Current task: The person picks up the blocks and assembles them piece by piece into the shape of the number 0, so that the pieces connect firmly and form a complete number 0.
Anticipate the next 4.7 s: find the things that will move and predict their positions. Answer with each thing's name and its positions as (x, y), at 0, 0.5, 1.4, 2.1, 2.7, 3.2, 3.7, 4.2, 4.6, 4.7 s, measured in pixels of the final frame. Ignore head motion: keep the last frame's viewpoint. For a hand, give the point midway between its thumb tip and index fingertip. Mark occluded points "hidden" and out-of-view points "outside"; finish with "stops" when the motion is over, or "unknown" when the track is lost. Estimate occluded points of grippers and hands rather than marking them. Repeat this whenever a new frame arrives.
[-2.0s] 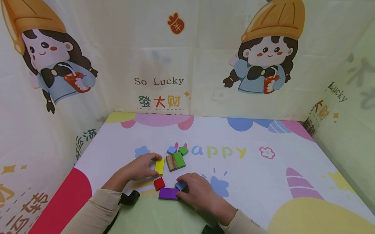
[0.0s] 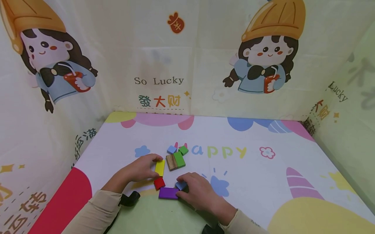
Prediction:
left hand: (160, 171) (160, 171) (160, 171) (160, 171) (161, 165) (165, 162) (168, 164) unknown

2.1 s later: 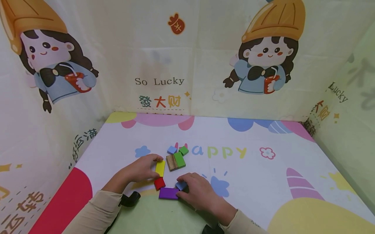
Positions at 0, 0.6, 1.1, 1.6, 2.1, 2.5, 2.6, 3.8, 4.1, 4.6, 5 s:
left hand: (160, 171) (162, 165) (165, 163) (169, 164) unknown

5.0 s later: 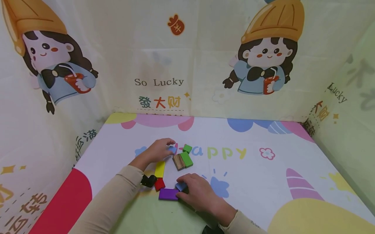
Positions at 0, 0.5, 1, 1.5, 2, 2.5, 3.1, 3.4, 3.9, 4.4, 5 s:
light blue square block: (172, 150) (171, 150) (170, 151) (170, 151) (169, 150) (167, 151) (165, 153) stops
left hand: (173, 149) (169, 150) (170, 151) (171, 151) (169, 151) (167, 152) (165, 154) (165, 155) stops

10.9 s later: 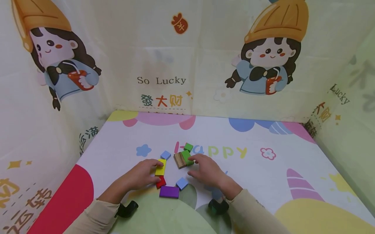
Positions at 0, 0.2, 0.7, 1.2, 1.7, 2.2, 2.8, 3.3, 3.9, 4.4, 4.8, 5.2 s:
green rectangular block: (187, 158) (187, 158) (188, 158) (187, 159) (186, 159) (186, 160) (187, 161) (187, 164) (187, 167) stops

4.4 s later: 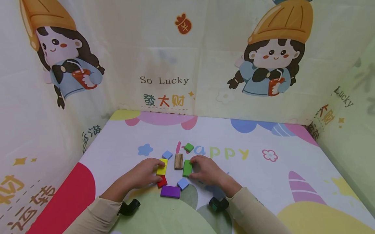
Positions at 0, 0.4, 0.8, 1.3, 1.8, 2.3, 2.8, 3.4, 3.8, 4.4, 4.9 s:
right hand: (189, 170) (189, 171) (189, 172) (189, 171) (189, 171) (188, 170) (190, 162) (191, 151) (190, 149) stops

